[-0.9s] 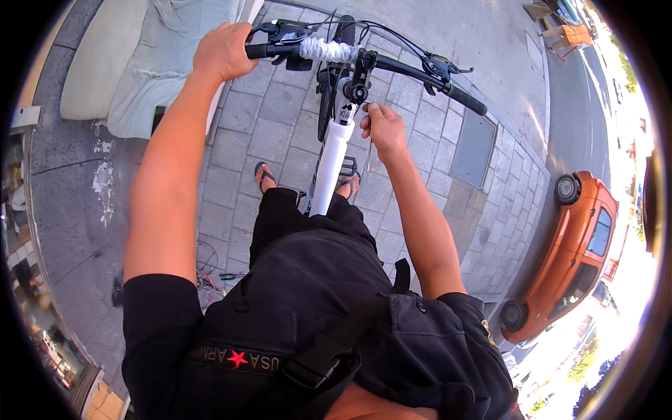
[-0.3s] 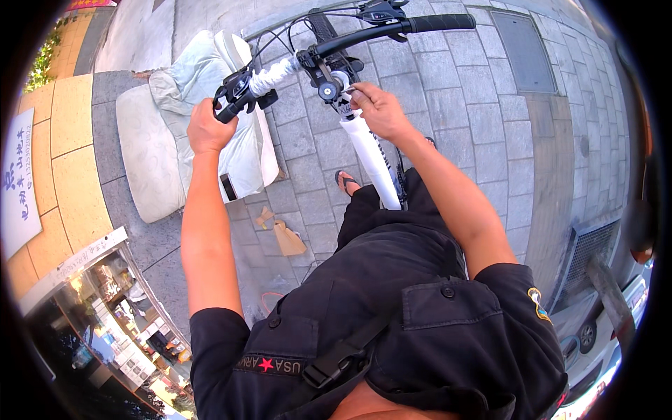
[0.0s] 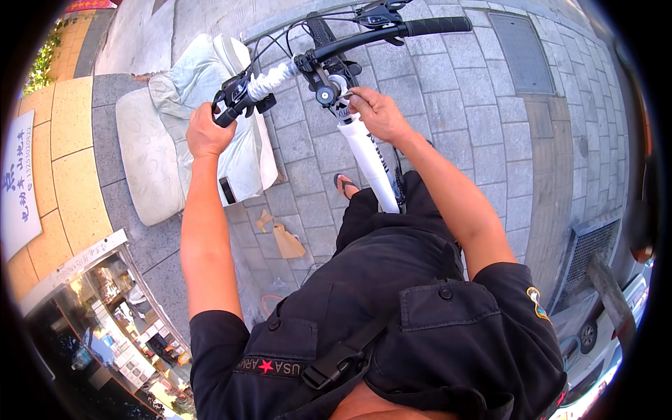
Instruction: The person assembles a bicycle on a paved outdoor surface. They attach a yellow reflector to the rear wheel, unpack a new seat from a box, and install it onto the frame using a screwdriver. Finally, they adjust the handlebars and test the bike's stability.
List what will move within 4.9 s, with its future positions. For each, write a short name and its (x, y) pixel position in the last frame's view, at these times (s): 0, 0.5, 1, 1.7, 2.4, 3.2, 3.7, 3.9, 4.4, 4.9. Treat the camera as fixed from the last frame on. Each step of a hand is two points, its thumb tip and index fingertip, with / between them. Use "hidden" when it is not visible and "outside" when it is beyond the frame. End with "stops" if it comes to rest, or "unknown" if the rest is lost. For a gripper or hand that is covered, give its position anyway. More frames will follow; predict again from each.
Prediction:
white bicycle with black handlebars: (342, 111) (344, 113) (337, 118) (319, 121) (339, 116) (334, 128) (354, 115) (356, 111) (355, 113) (344, 122)
silver hex key: (348, 96) (346, 97) hidden hidden hidden (345, 180) (344, 148) (339, 141) (341, 151) (334, 168)
left hand: (230, 120)/(216, 112) (230, 119)/(217, 113) (233, 113)/(223, 107) (231, 118)/(224, 113) (231, 129)/(214, 103) (316, 143)/(324, 148) (326, 112)/(331, 120) (326, 112)/(331, 120) (331, 110)/(331, 121) (322, 116)/(324, 123)
right hand: (354, 100)/(349, 97) (352, 97)/(348, 104) (366, 85)/(369, 106) (368, 81)/(372, 103) (361, 87)/(364, 106) (399, 38)/(399, 25) (430, 2)/outside (433, 2)/outside (438, 18)/(437, 8) (420, 15)/(429, 19)

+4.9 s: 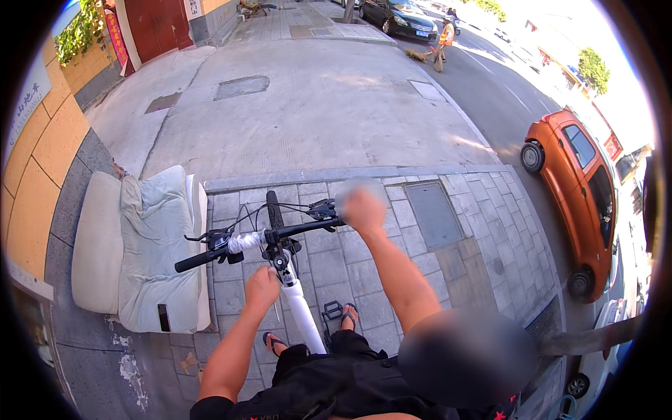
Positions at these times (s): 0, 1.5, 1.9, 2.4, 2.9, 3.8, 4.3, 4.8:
silver hex key: (276, 310) hidden (280, 301) (271, 305) (267, 304) (262, 297) (266, 304) (275, 316)

